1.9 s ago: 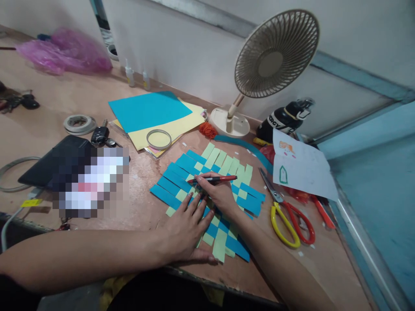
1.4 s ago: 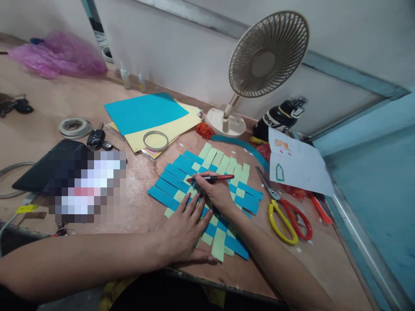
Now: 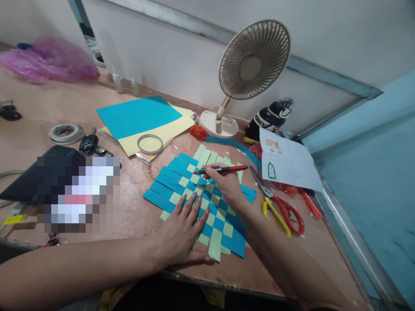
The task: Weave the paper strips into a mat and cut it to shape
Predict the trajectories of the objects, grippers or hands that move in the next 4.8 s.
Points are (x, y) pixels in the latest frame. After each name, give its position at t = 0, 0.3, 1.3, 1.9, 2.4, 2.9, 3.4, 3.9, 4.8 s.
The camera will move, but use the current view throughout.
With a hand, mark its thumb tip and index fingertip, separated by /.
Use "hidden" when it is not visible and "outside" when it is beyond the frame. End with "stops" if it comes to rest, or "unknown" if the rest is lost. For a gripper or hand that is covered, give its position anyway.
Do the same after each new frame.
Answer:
red pen: (222, 170) (214, 170) (210, 175) (211, 174) (210, 173) (211, 173) (215, 171) (217, 168) (221, 166)
left hand: (216, 264)/(210, 209) (216, 260)/(210, 208) (213, 249)/(208, 203) (213, 249)/(208, 202) unknown
right hand: (203, 166)/(204, 168) (199, 168)/(200, 171) (194, 173)/(193, 176) (195, 171)/(195, 173) (195, 171)/(194, 172) (195, 170)/(194, 171) (199, 166)/(199, 167) (203, 163)/(202, 164) (207, 161)/(207, 164)

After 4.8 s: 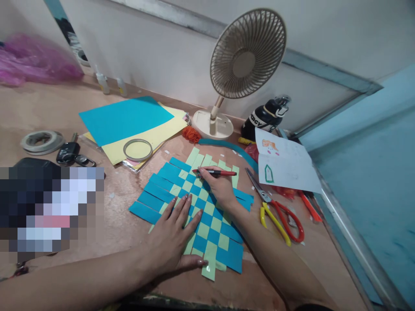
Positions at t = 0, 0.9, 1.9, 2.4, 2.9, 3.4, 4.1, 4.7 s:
red pen: (215, 172) (215, 169) (222, 169) (224, 169) (221, 168) (226, 167) (233, 176) (231, 176)
right hand: (199, 167)/(199, 169) (200, 165)/(200, 168) (207, 166)/(208, 170) (211, 166)/(210, 171) (208, 162)/(204, 167) (217, 163)/(211, 169) (219, 171)/(217, 175) (217, 170)/(214, 176)

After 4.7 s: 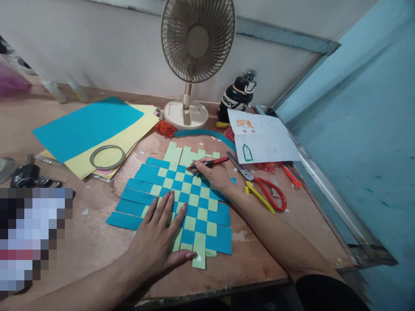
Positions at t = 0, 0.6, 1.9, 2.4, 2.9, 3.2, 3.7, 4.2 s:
woven blue and green paper mat: (178, 200) hidden (179, 201) (177, 201) (176, 197) (177, 210) (184, 218) (181, 217)
red pen: (208, 163) (211, 163) (220, 156) (226, 193) (215, 193) (213, 190) (239, 172) (205, 181)
right hand: (192, 160)/(193, 166) (196, 160)/(197, 167) (206, 147)/(202, 151) (215, 186)/(217, 168) (203, 199)/(205, 178) (204, 200)/(197, 179) (233, 165)/(223, 160) (192, 178)/(191, 180)

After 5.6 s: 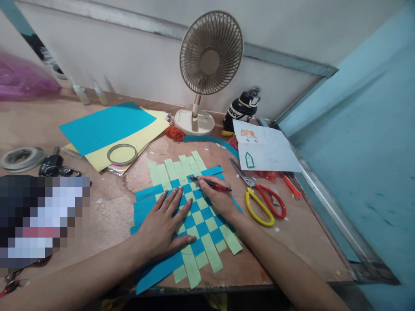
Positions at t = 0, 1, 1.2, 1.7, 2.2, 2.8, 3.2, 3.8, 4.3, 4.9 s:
red pen: (211, 184) (216, 181) (216, 182) (215, 182) (221, 179) (224, 177) (226, 176) (236, 173) (231, 184) (226, 183)
right hand: (200, 179)/(197, 178) (205, 177)/(202, 177) (205, 177)/(203, 176) (205, 178)/(202, 177) (211, 174)/(207, 175) (214, 173)/(211, 176) (217, 173)/(214, 177) (224, 172)/(224, 177) (218, 180)/(215, 179) (214, 178)/(210, 177)

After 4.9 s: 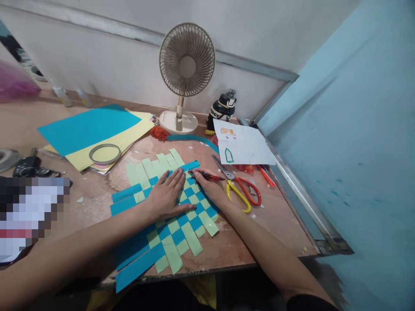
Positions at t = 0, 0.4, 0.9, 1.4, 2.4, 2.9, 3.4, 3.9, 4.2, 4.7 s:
woven blue and green paper mat: (165, 211) (165, 211) (165, 211) (164, 210) (164, 210) (164, 211) (162, 210) (156, 210) stops
red pen: (206, 175) (205, 176) (209, 177) (211, 179) (213, 182) (213, 184) (234, 171) (197, 196) (202, 186) (205, 176)
left hand: (196, 206)/(187, 175) (195, 207)/(187, 175) (194, 207)/(192, 177) (194, 207)/(192, 179) (193, 208)/(192, 179) (193, 208)/(192, 179) (191, 200)/(186, 174) (177, 195)/(173, 173) (170, 203)/(171, 178) (172, 213)/(171, 180)
right hand: (195, 171)/(192, 171) (194, 171)/(190, 173) (198, 174)/(195, 176) (200, 176)/(197, 178) (203, 181)/(202, 187) (201, 184)/(201, 189) (217, 166)/(213, 169) (185, 200)/(186, 179) (192, 191)/(192, 170) (196, 176)/(199, 164)

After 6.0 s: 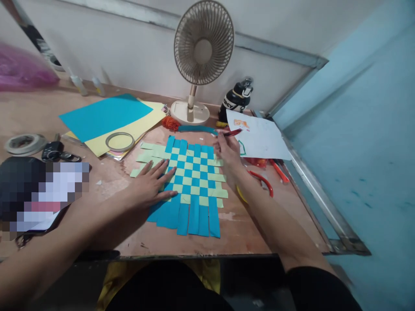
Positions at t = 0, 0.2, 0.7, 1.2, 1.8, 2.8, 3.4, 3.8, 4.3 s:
red pen: (228, 134) (220, 153) (208, 159) (208, 159) (211, 158) (212, 158) (220, 146) (229, 148) (211, 156)
left hand: (175, 192)/(176, 169) (182, 195)/(176, 171) (186, 198)/(184, 171) stops
right hand: (218, 132)/(215, 134) (210, 148)/(209, 149) (197, 154)/(195, 154) (198, 154)/(195, 153) (201, 153)/(198, 153) (202, 152)/(200, 152) (224, 143)/(222, 145) (219, 143)/(218, 144) (201, 154)/(200, 151)

